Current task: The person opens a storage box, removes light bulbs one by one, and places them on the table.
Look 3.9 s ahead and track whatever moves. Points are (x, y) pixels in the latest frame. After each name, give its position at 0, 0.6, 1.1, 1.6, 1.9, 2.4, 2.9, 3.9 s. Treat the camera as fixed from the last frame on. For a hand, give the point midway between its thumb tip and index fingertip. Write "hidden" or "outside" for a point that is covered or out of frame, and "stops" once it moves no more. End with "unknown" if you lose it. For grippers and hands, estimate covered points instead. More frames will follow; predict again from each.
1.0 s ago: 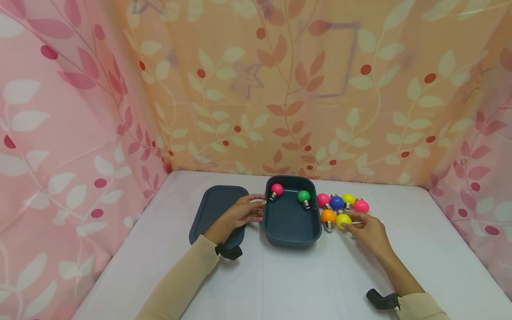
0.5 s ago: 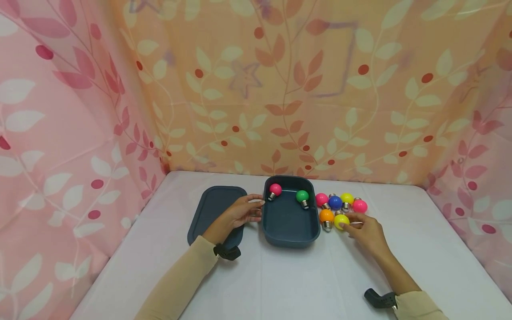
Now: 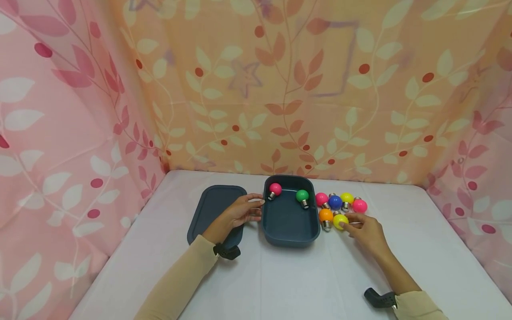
right hand: (342, 221) (351, 214) (350, 212) (343, 212) (334, 208) (316, 198) (302, 192) (282, 184)

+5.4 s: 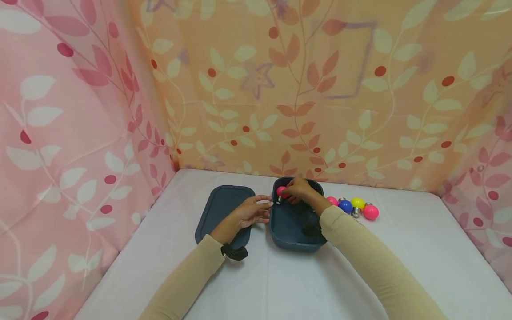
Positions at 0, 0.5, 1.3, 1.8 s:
pink light bulb: (281, 192) (282, 192) (288, 192) (300, 189)
right hand: (282, 192) (283, 193) (289, 190) (301, 187)

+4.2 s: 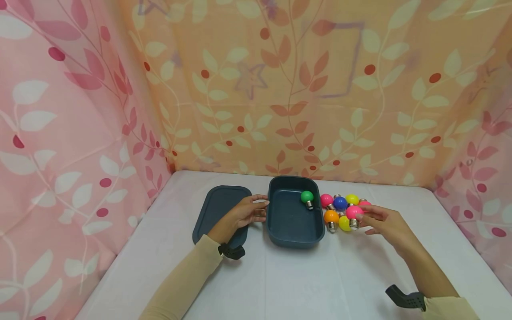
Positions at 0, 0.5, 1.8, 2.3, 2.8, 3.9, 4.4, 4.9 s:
pink light bulb: (354, 214) (361, 215) (364, 219) (362, 221) stops
right hand: (359, 212) (366, 214) (368, 218) (367, 219) (366, 219) (372, 208) (365, 207) (354, 211)

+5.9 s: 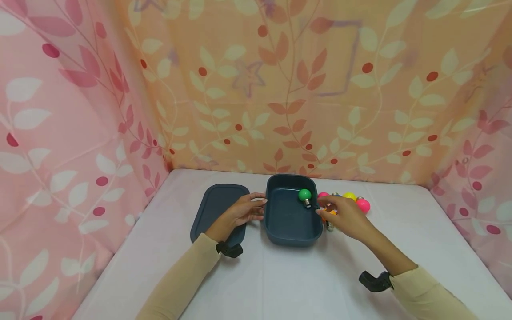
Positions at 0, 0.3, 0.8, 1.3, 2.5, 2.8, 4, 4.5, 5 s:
green light bulb: (305, 196) (305, 196) (304, 195) (301, 197) (294, 200) (293, 201) (296, 200) (308, 201) (321, 205)
right hand: (317, 209) (308, 200) (299, 194) (299, 197) (293, 201) (291, 202) (293, 199) (306, 200) (319, 203)

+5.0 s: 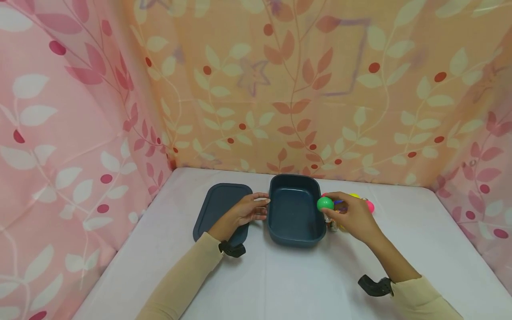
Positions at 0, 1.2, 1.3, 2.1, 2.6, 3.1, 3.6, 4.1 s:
green light bulb: (325, 206) (359, 215) (362, 216) (374, 218) (380, 221) (380, 223) stops
right hand: (324, 204) (362, 212) (364, 212) (376, 214) (384, 218) (383, 221) (382, 221) (389, 219)

